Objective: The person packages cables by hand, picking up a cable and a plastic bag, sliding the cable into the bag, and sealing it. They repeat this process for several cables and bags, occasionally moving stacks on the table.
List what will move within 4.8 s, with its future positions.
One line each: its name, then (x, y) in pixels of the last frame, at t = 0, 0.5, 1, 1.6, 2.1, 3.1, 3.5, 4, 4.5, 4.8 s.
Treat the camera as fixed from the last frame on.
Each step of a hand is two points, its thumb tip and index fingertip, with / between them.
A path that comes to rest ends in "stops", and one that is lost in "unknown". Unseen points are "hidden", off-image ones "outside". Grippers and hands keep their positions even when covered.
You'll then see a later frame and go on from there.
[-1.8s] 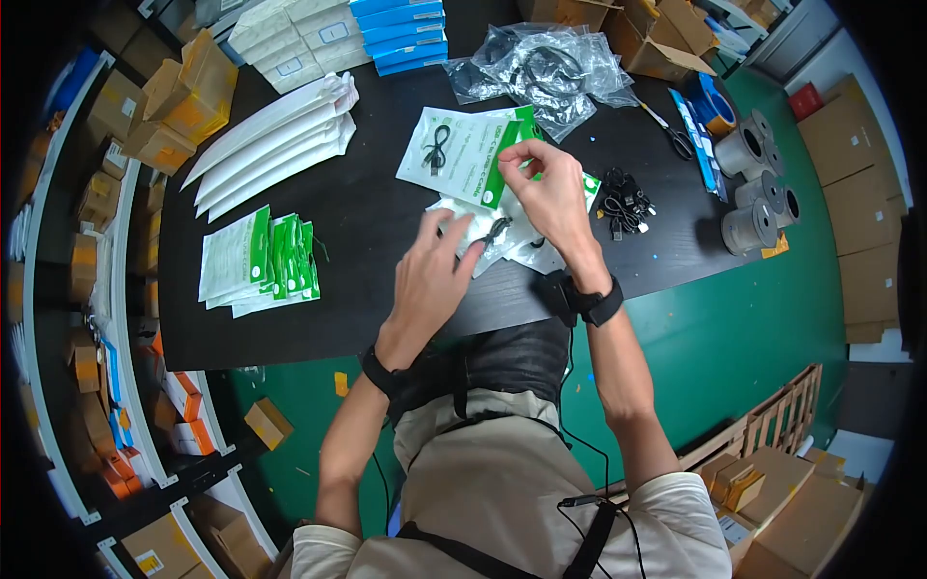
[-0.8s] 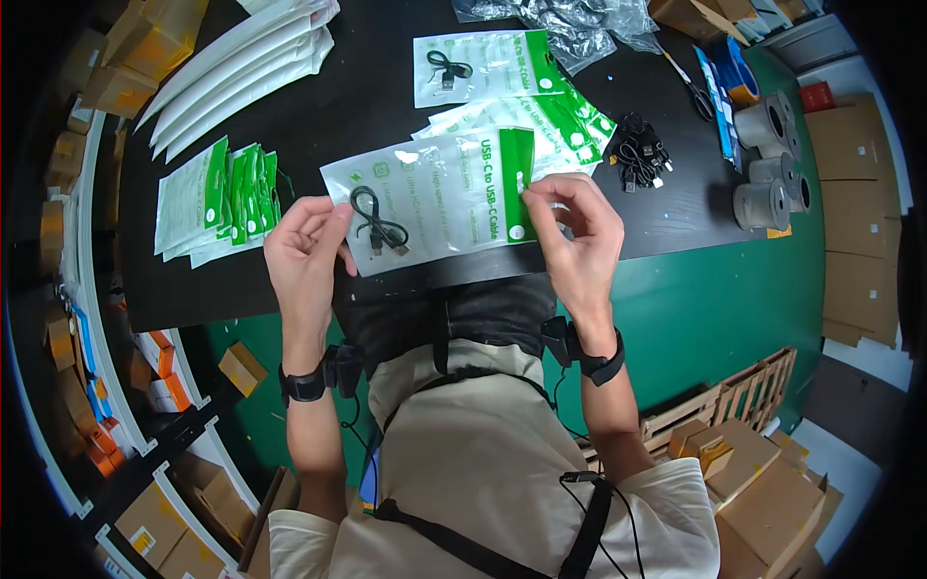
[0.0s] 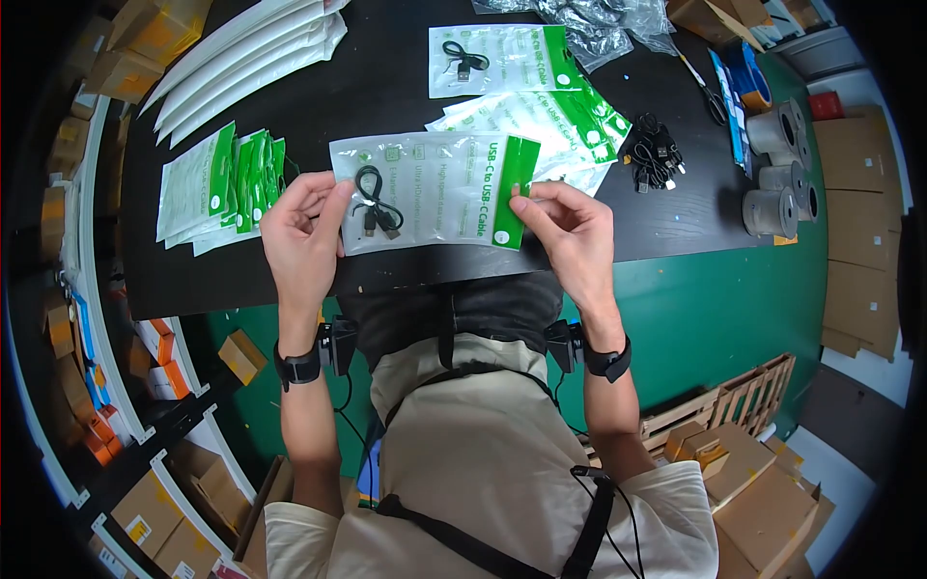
clear cable bag with green header: (435, 191) (431, 187) (454, 203) (427, 182) (439, 164) (203, 159) (200, 186) stops
coiled black USB cable: (375, 203) (365, 195) (373, 202) (353, 190) (406, 206) (578, 161) (686, 163) hidden hidden hidden
clear cable bag with green header: (521, 119) (521, 119) (521, 119) (521, 119) (521, 119) (521, 119) (521, 119) (521, 119) (520, 149) (474, 194)
coiled black USB cable: (505, 162) (505, 162) (505, 162) (505, 162) (505, 162) (505, 162) (505, 162) (505, 162) (491, 179) (448, 226)
left hand: (346, 187)/(348, 182) (338, 177)/(340, 170) (354, 178)/(349, 167) (313, 142)/(318, 145) (308, 131)/(312, 125) (128, 172)/(132, 176) (158, 194)/(149, 185) (407, 192)/(401, 150) (466, 218)/(476, 180) (416, 260)/(432, 229)
right hand: (518, 209)/(515, 196) (521, 212)/(515, 195) (491, 266)/(470, 243) (491, 269)/(456, 251) (466, 245)/(460, 195) (587, 186)/(588, 162) (685, 160)/(690, 149) (688, 159)/(702, 144) (599, 171)/(601, 152) (552, 201)/(543, 190)

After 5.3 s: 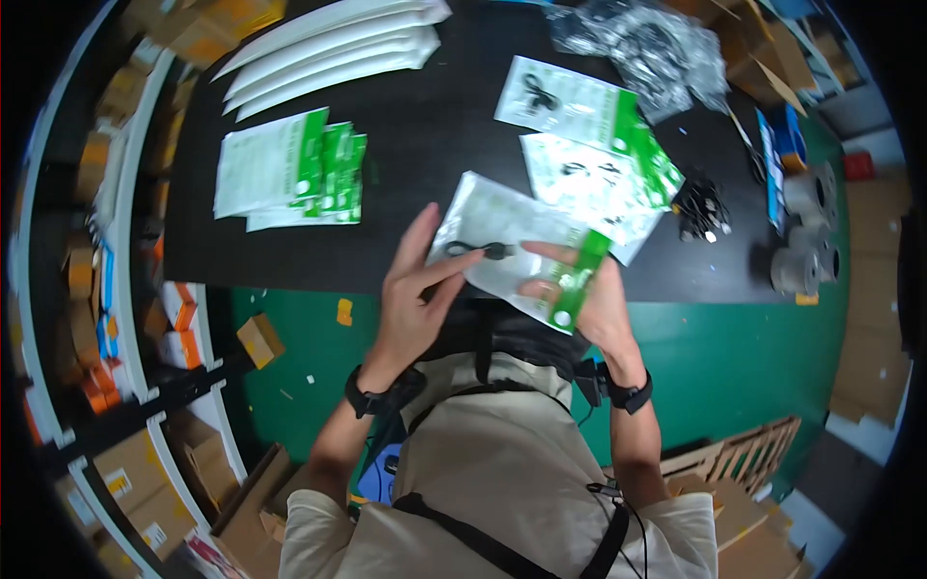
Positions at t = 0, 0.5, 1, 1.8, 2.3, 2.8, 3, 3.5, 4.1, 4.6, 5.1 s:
clear cable bag with green header: (519, 249) (552, 256) (547, 247) (239, 149) (257, 165) stops
coiled black USB cable: (479, 250) (515, 269) (515, 270) (700, 209) (723, 199) hidden hidden hidden hidden hidden hidden
clear cable bag with green header: (566, 106) (566, 106) (566, 106) (566, 106) (566, 106) (567, 104) (563, 100) (600, 219) (562, 231) (551, 235) (532, 242)
coiled black USB cable: (540, 96) (540, 96) (540, 96) (540, 96) (540, 96) (540, 96) (528, 99) (570, 206) (506, 236) (501, 238) (485, 234)
left hand: (456, 275)/(474, 250) (466, 275)/(461, 204) (450, 243)/(462, 209) (172, 181)/(171, 169) (200, 168)/(178, 163) (566, 251)/(578, 201) (569, 241)/(572, 184) (528, 197)/(538, 171) (499, 236)/(508, 231) (496, 240)/(499, 236) (476, 229)/(485, 226)
right hand: (531, 283)/(526, 250) (536, 296)/(542, 254) (523, 282)/(554, 225) (683, 223)/(690, 196) (711, 207)/(726, 185) (623, 136)/(638, 106) (630, 127)/(643, 95) (641, 280)/(657, 219) (651, 269)/(655, 251) (643, 259)/(648, 261) (627, 267)/(622, 247)

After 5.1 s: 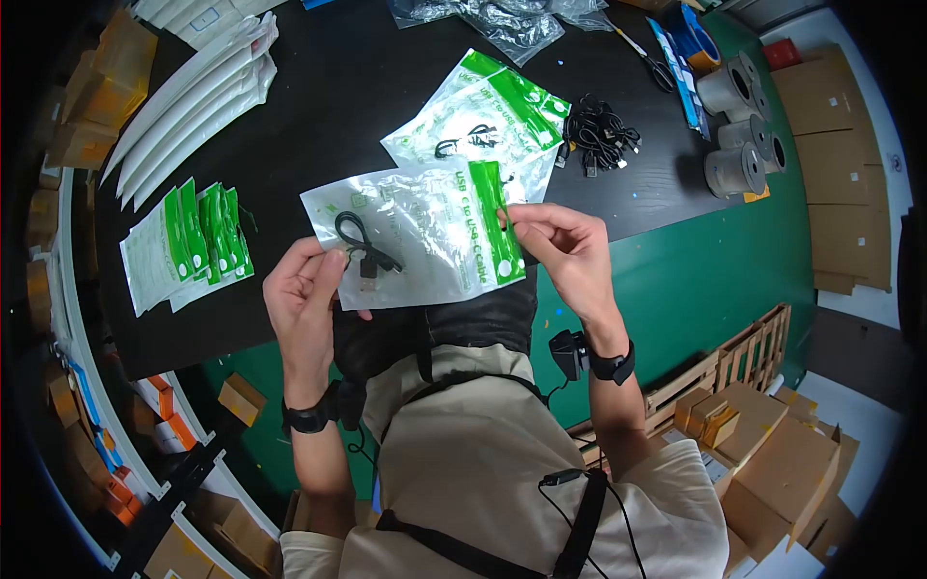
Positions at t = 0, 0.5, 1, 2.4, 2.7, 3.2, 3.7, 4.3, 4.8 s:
clear cable bag with green header: (414, 236) (421, 235) (426, 223) (387, 205) (359, 197) (134, 239) (156, 255) stops
coiled black USB cable: (365, 245) (366, 242) (364, 226) (368, 234) (381, 246) (549, 152) (626, 148) hidden hidden
clear cable bag with green header: (466, 130) (466, 130) (466, 130) (466, 130) (466, 130) (466, 130) (466, 130) (460, 142) (431, 192)
coiled black USB cable: (466, 142) (466, 142) (466, 142) (466, 142) (466, 142) (466, 142) (466, 142) (460, 145) (421, 200)
left hand: (335, 251)/(346, 243) (339, 249)/(349, 242) (328, 232)/(335, 231) (240, 200)/(258, 192) (234, 189)/(250, 187) (98, 271)/(102, 263) (111, 272)/(96, 267) (431, 224)/(416, 177) (370, 209)/(377, 188)
right hand: (518, 230)/(505, 211) (511, 234)/(505, 214) (471, 266)/(459, 236) (399, 276)/(407, 200) (410, 266)/(402, 218) (577, 164)/(578, 151) (613, 137)/(626, 124) (542, 129)/(548, 105) (520, 218)/(524, 187)

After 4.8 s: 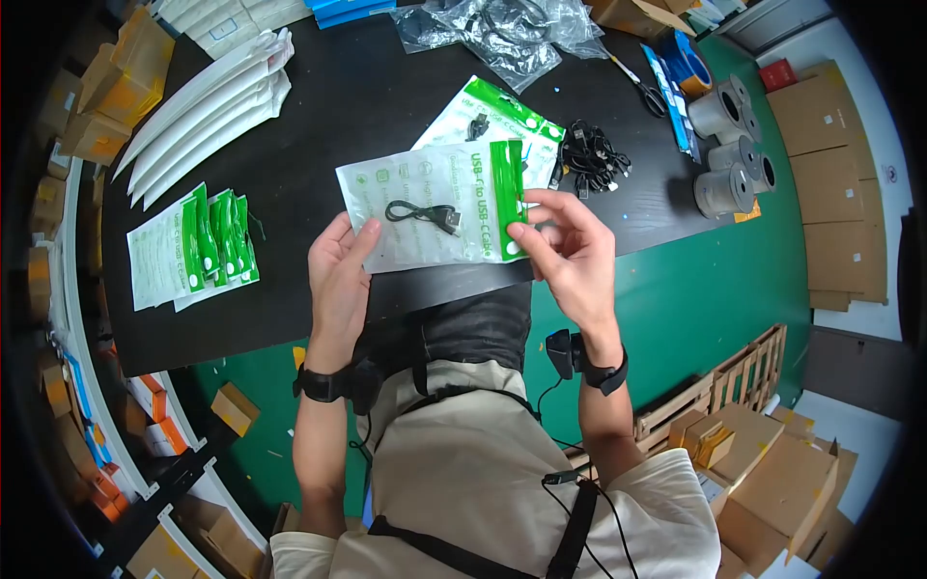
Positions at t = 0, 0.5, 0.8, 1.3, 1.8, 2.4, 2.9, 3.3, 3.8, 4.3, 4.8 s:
clear cable bag with green header: (433, 206) (421, 218) (417, 214) (410, 224) (415, 213) (318, 202) (165, 234) (174, 232) stops
coiled black USB cable: (423, 216) (410, 226) (408, 223) (392, 234) (404, 238) (465, 213) (598, 155) hidden hidden hidden hidden
clear cable bag with green header: (472, 119) (472, 119) (472, 119) (472, 119) (472, 119) (472, 119) (472, 119) (472, 119) (472, 119) (405, 210) (396, 249)
coiled black USB cable: (477, 129) (477, 129) (477, 129) (477, 129) (477, 129) (477, 129) (477, 129) (477, 129) (477, 129) (397, 214) (393, 249)
left hand: (376, 221)/(382, 203) (359, 231)/(367, 226) (356, 228)/(367, 224) (339, 223)/(350, 215) (327, 213)/(331, 197) (226, 213)/(233, 200) (123, 251)/(113, 242) (132, 251)/(112, 233) (436, 223)/(440, 207) (370, 236)/(367, 202) (359, 264)/(361, 240)
right hand: (513, 234)/(518, 205) (503, 238)/(505, 231) (508, 226)/(509, 223) (489, 247)/(477, 240) (446, 272)/(439, 228) (480, 221)/(476, 207) (588, 148)/(597, 144) (602, 160)/(608, 146) (476, 221)/(471, 200) (502, 244)/(492, 225) (489, 247)/(481, 232)

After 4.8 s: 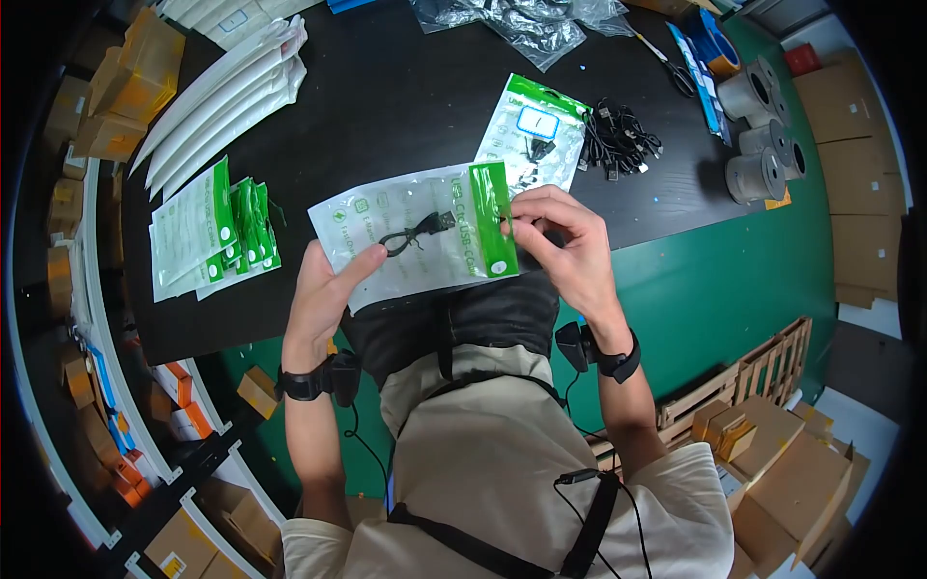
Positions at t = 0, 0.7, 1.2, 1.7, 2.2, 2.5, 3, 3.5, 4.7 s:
clear cable bag with green header: (416, 234) (404, 229) (180, 221) (193, 223) stops
coiled black USB cable: (416, 233) (443, 233) (625, 146) hidden hidden hidden hidden hidden hidden
green-header cable bag with blue-edged sticker: (532, 136) (532, 136) (532, 136) (532, 136) (473, 171) (425, 194) (423, 226) (431, 243) (417, 242)
coiled black USB cable: (536, 156) (536, 156) (536, 156) (536, 156) (468, 178) (410, 210) (409, 233) (407, 242) (396, 247)
left hand: (380, 249)/(383, 224) (346, 225)/(358, 221) (145, 232)/(128, 222) (189, 222)/(163, 195) (448, 217)/(463, 193) (383, 227)/(387, 196) (380, 247)/(385, 225) (380, 233)/(397, 229) (343, 217)/(381, 230)
right hand: (516, 230)/(507, 215) (466, 268)/(460, 232) (615, 150)/(624, 133) (567, 171)/(586, 141) (491, 219)/(491, 184) (544, 220)/(540, 200) (523, 218)/(516, 202) (484, 255)/(472, 219) (465, 277)/(452, 233)

